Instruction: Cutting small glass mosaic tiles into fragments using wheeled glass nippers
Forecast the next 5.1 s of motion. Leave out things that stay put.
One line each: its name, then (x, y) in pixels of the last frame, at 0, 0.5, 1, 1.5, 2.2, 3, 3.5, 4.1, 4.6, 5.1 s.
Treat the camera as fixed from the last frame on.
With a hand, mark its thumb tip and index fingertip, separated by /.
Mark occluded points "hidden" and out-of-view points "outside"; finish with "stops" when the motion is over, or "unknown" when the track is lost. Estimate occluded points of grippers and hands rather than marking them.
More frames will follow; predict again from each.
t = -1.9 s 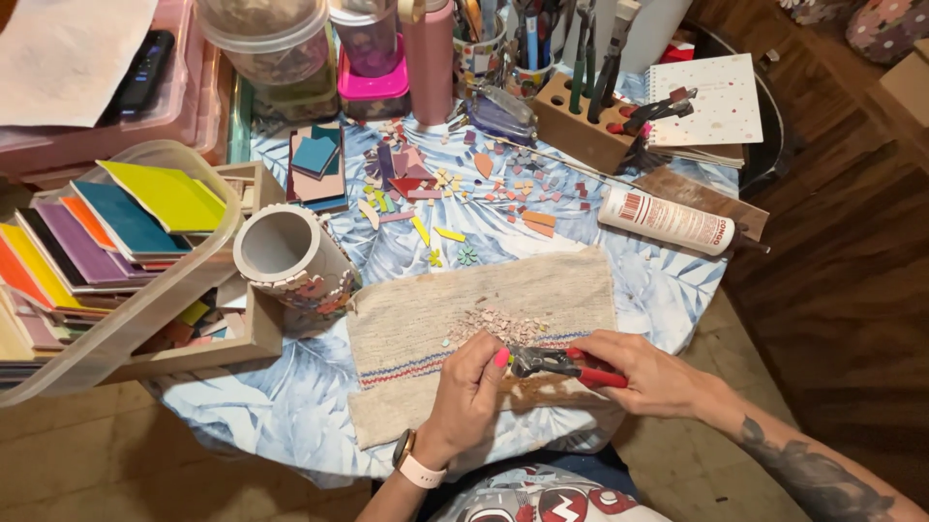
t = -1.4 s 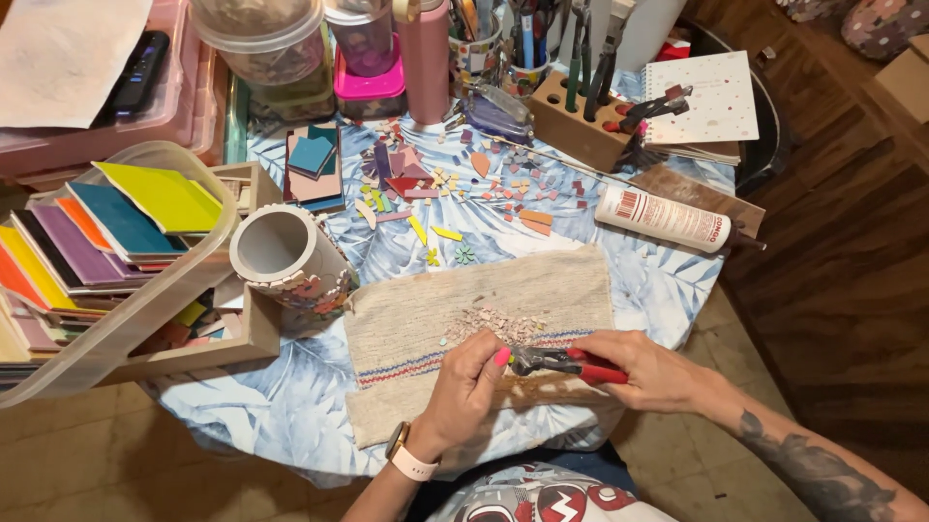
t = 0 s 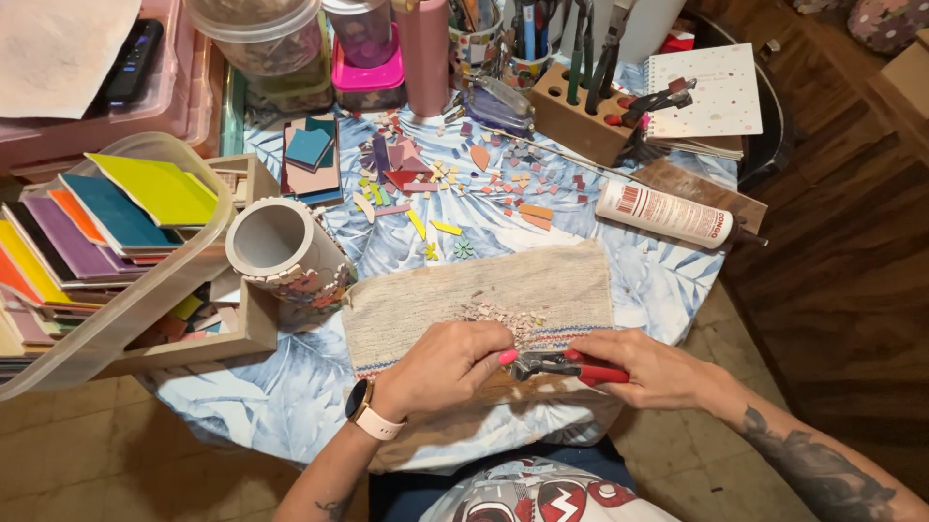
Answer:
left hand: (508, 353)/(509, 362) (501, 344)/(493, 371) (500, 352)/(491, 380) (506, 353)/(494, 380) (507, 347)/(501, 366) (504, 354)/(504, 378) (509, 355)/(505, 382) (519, 358)/(504, 379) stops
right hand: (586, 382)/(561, 352) (581, 386)/(567, 360) (596, 387)/(566, 359) (589, 381)/(564, 365) (592, 386)/(567, 355) (603, 383)/(574, 350) (618, 384)/(583, 365) (601, 383)/(581, 360) (625, 383)/(602, 373) (582, 406)/(572, 368)

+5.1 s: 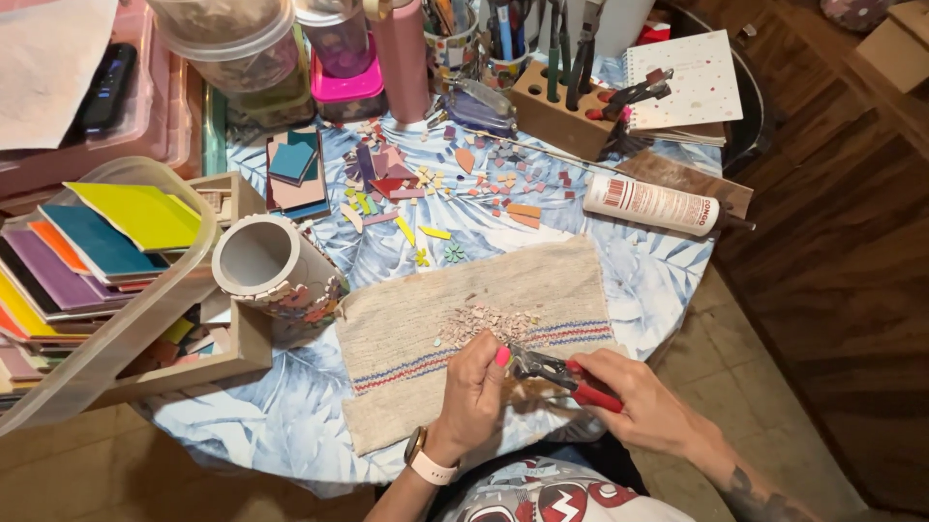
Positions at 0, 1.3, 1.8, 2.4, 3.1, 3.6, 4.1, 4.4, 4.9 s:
red-handled tile nippers: (557, 374) (572, 365) (556, 336) (560, 342) (532, 351) (529, 356) (532, 355) (538, 349) (585, 289)
left hand: (503, 352)/(496, 378) (514, 357)/(506, 382) (503, 360)/(486, 386) (499, 361)/(498, 388) (455, 352)/(446, 377) (465, 356)/(455, 379) (468, 360)/(465, 379) (474, 354)/(471, 381) (448, 315)/(448, 348)
right hand: (582, 400)/(570, 362) (619, 372)/(607, 375) (521, 376)/(520, 349) (518, 373)/(522, 341) (557, 362)/(541, 350) (562, 373)/(539, 338) (576, 359)/(574, 358) (579, 361)/(560, 346) (586, 321)/(615, 273)

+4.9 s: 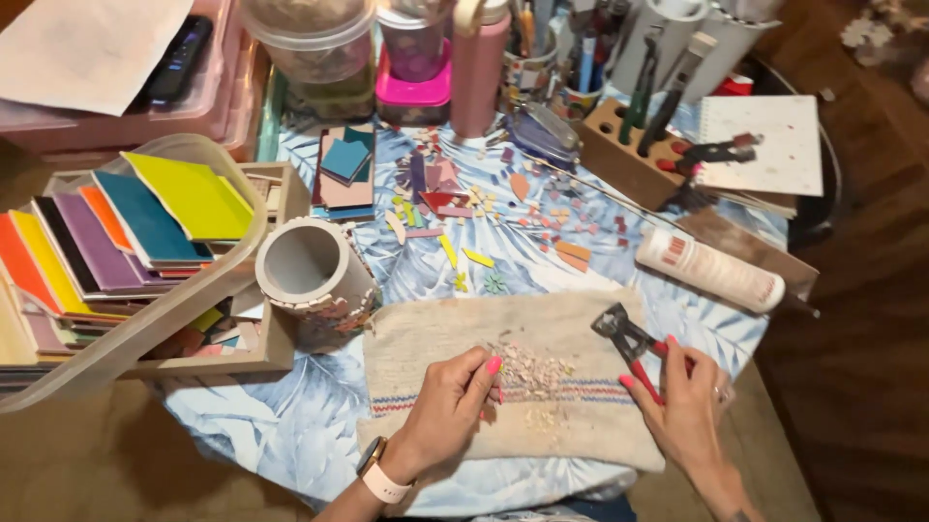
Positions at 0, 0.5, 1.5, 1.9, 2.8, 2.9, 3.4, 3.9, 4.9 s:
left hand: (497, 362)/(490, 395) (495, 304)/(496, 334) (479, 345)/(479, 336) (491, 355)/(483, 349) (496, 364)/(488, 359) (500, 367)/(491, 360) (462, 354)/(488, 304) (422, 361)/(477, 329) (489, 361)/(503, 359)
right hand: (627, 381)/(667, 338) (512, 334)/(498, 301) (462, 274)/(463, 263) (468, 282)/(466, 264) (464, 278)/(466, 267) (463, 277)/(463, 266) (468, 251)/(453, 238) (497, 241)/(474, 212) (218, 93)/(230, 87)

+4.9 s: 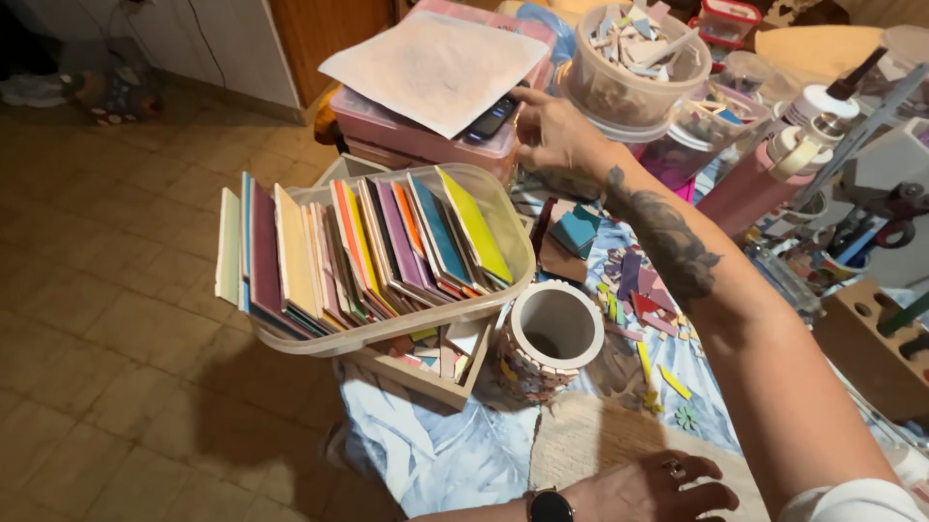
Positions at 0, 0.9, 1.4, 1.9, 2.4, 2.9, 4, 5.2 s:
short lime-yellow tile strip: (613, 307) (613, 307) (632, 337) (656, 372) (684, 413) (685, 457) outside outside
left hand: outside outside (623, 336)/(626, 310) (607, 312)/(601, 294) (692, 420)/(691, 408) (682, 441)/(687, 440) (685, 517)/(678, 515) outside
right hand: (520, 150)/(530, 147) outside/(809, 482) outside outside outside outside outside outside

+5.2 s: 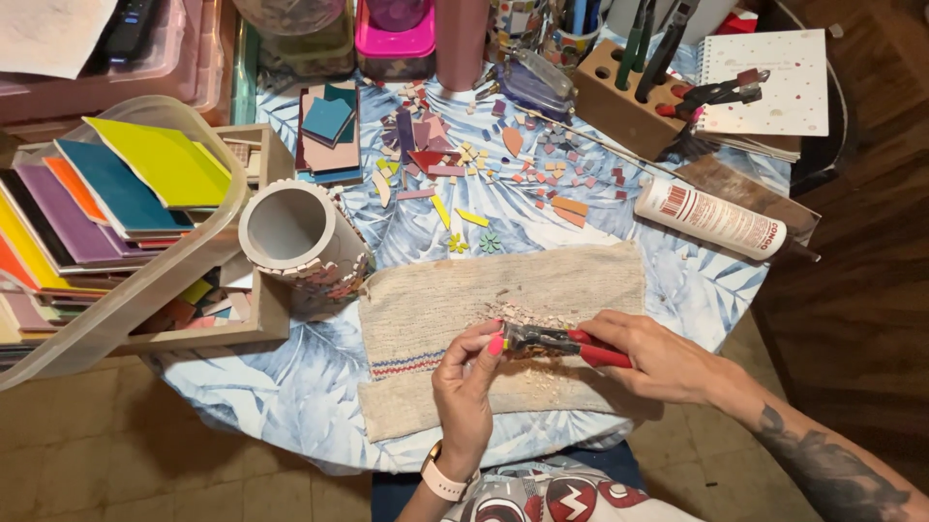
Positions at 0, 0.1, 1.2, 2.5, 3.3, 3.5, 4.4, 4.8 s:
red-handled tile nippers: (555, 342) (554, 342) (561, 343) (565, 345) (561, 354) (560, 355) (573, 354) (569, 354)
short lime-yellow tile strip: (504, 338) (503, 338) (502, 349) (516, 330) (513, 338) (514, 341) (523, 355) (521, 352)
left hand: (495, 345)/(501, 344) (496, 344)/(503, 346) (488, 340)/(510, 334) (504, 329)/(505, 353) (500, 338)/(502, 359) (501, 342)/(502, 365) (518, 349)/(503, 371) (512, 347)/(513, 369)
right hand: (608, 362)/(577, 340) (607, 363)/(576, 342) (608, 361)/(588, 347) (586, 374)/(573, 338) (584, 380)/(573, 344) (582, 377)/(574, 361) (621, 377)/(592, 347) (605, 378)/(582, 346)

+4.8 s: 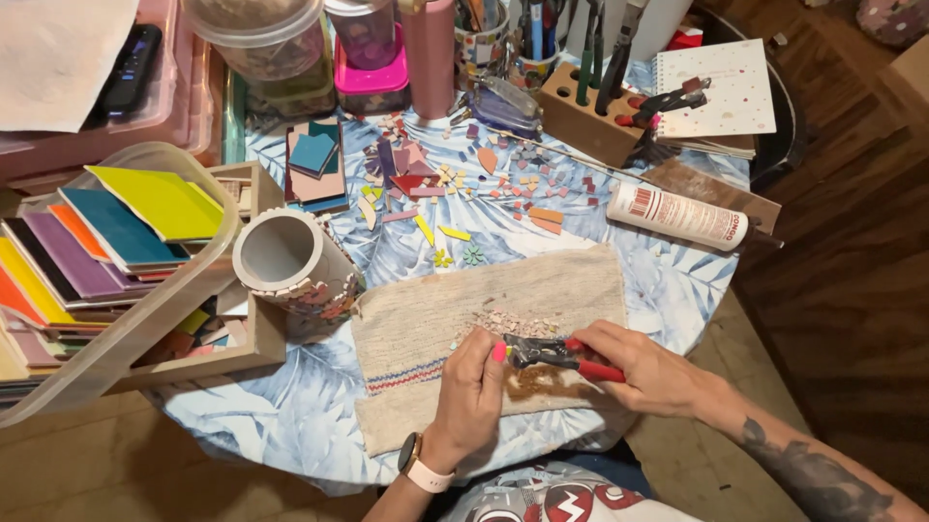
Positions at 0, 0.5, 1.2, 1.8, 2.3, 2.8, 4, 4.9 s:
short lime-yellow tile strip: (508, 352) (512, 353) (513, 362) (514, 357) (518, 356) (516, 366) (514, 358) (527, 372)
right hand: (593, 375)/(569, 346) (595, 367)/(583, 359) (609, 374)/(577, 339) (596, 375)/(577, 350) (606, 373)/(578, 349) (608, 381)/(578, 353) (586, 388)/(570, 355) (592, 381)/(576, 361)

